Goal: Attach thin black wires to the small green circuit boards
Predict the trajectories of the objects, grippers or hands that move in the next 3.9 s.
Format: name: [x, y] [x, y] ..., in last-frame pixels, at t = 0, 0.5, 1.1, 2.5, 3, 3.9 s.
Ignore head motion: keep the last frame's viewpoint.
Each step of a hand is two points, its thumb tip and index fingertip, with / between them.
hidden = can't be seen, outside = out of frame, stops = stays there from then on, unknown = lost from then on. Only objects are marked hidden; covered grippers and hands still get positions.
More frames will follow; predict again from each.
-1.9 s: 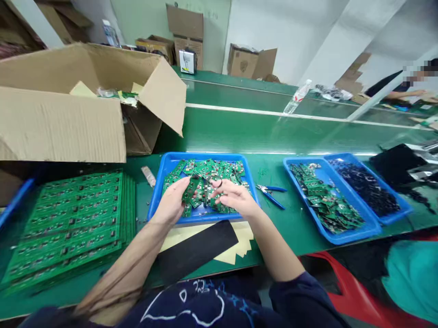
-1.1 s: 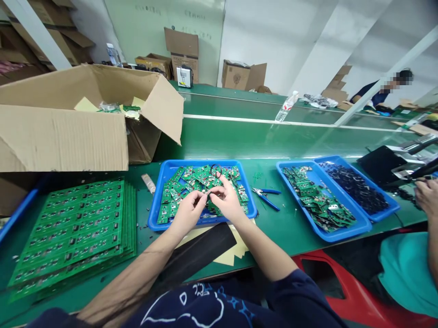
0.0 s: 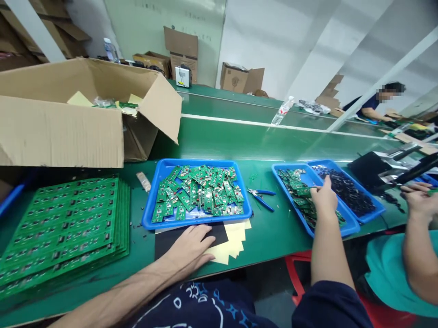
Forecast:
small green circuit board: hidden hidden [202, 193] [187, 196] [186, 198] [196, 206]
thin black wire strip: [322, 170] [263, 161] [225, 167] [205, 188] [199, 197] [212, 200]
left hand: [211, 255]/[215, 244] [197, 204]/[194, 210] [202, 198]/[198, 187] [198, 196]/[192, 197] [197, 196]/[188, 204] [201, 208]/[202, 210]
right hand: [313, 189]/[328, 179] [249, 182]/[263, 163] [212, 190]/[224, 170] [210, 199]/[204, 189] [200, 214]/[193, 195] [206, 205]/[202, 189]

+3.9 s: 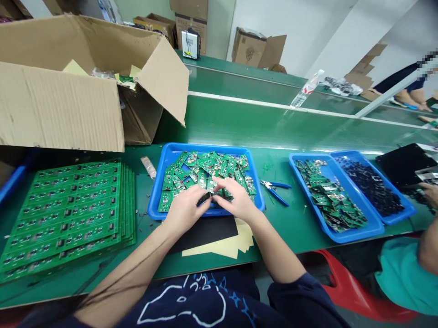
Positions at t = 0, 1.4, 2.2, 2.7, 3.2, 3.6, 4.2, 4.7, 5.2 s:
thin black wire strip: [222, 191] [223, 193] [218, 196] stops
left hand: [210, 199]/[211, 201] [206, 189]/[211, 197] stops
right hand: [216, 198]/[211, 179] [222, 194]/[220, 196] [215, 195]/[212, 201] [215, 195]/[212, 201] [216, 197]/[213, 204] [215, 197]/[214, 204] [215, 196]/[215, 203] stops

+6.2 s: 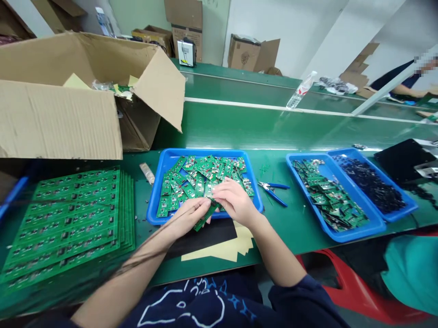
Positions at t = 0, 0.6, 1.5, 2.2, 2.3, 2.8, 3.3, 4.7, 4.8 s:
small green circuit board: [206, 214] [211, 197] [215, 200] [208, 194] [208, 194] [208, 193] [209, 196] [213, 195] [213, 195]
thin black wire strip: [227, 199] [228, 195] [220, 186] [231, 213] [233, 211] [227, 210] [226, 213] [219, 184] [221, 186]
left hand: [213, 201]/[210, 220] [213, 204]/[217, 204] [212, 206]/[212, 198] [203, 197]/[206, 189] [204, 198]/[206, 188] [205, 199]/[205, 190] [208, 202]/[209, 193] [211, 202]/[212, 191] [211, 202]/[212, 191]
right hand: [219, 198]/[214, 197] [218, 196]/[217, 198] [216, 197]/[218, 201] [212, 201]/[207, 190] [213, 201]/[208, 192] [213, 198]/[215, 202] [212, 202]/[213, 202] [219, 195]/[219, 197] [219, 195]/[219, 200]

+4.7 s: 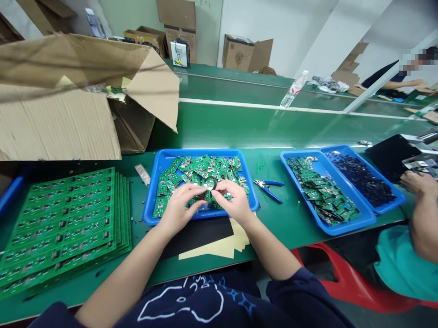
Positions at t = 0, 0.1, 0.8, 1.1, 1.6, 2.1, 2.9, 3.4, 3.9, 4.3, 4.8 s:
small green circuit board: [209, 194] [208, 194] [203, 192] [204, 192] [204, 200] [218, 192] hidden hidden hidden hidden hidden
small green circuit board: hidden hidden hidden hidden hidden hidden hidden hidden [201, 183] [193, 183] [196, 194]
thin black wire strip: [214, 183] [216, 185] [223, 200] [222, 197] [219, 152] hidden hidden hidden [196, 153] [199, 168] [204, 190]
left hand: [207, 200]/[208, 190] [207, 201]/[207, 190] [200, 195]/[201, 187] [202, 198]/[204, 187] [206, 197]/[208, 190] [211, 201]/[214, 192] [212, 206]/[215, 199] [212, 204]/[213, 199] [198, 193]/[200, 186] [190, 186]/[190, 185] [196, 190]/[194, 192]
right hand: [214, 193]/[214, 196] [214, 194]/[214, 199] [208, 195]/[204, 190] [207, 195]/[210, 197] [220, 186]/[222, 164] [228, 187]/[223, 166] [324, 169]/[332, 153] [303, 173]/[317, 156] [203, 179]/[201, 153] [201, 185]/[211, 158] [207, 187]/[202, 185]

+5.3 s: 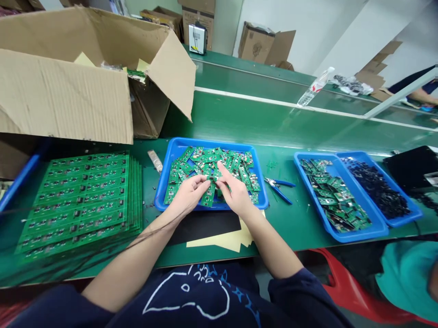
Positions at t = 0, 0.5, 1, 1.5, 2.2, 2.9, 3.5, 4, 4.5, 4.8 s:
small green circuit board: [209, 191] [208, 191] [209, 192] [209, 195] [209, 199] [217, 185] [215, 184] [217, 183] [216, 184] [213, 182]
thin black wire strip: [218, 183] [221, 181] [222, 185] [222, 186] [228, 184] [228, 184] [226, 175] [222, 180] [222, 186] [216, 181]
left hand: [212, 183]/[210, 186] [208, 184]/[207, 184] [210, 185]/[209, 187] [212, 186]/[212, 188] [212, 186]/[209, 193] [214, 187]/[218, 184] [215, 189]/[217, 179] stops
right hand: [220, 183]/[214, 164] [221, 182]/[217, 183] [218, 184]/[210, 173] [218, 185]/[209, 177] [221, 181]/[217, 184] [220, 184]/[221, 186] [221, 185]/[221, 186] [221, 184]/[217, 177] [220, 189]/[215, 182] [217, 187]/[217, 185]

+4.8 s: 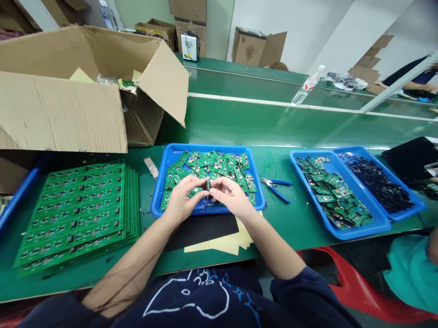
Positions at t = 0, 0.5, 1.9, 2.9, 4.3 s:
small green circuit board: [207, 186] [206, 186] [209, 194] [217, 191] [214, 190]
left hand: [209, 192]/[211, 180] [207, 189]/[206, 177] [208, 192]/[210, 179] [215, 200]/[218, 187] [208, 190]/[212, 183]
right hand: [210, 191]/[212, 189] [210, 192]/[212, 193] [215, 187]/[213, 188] [219, 185]/[223, 186] [214, 188]/[214, 183]

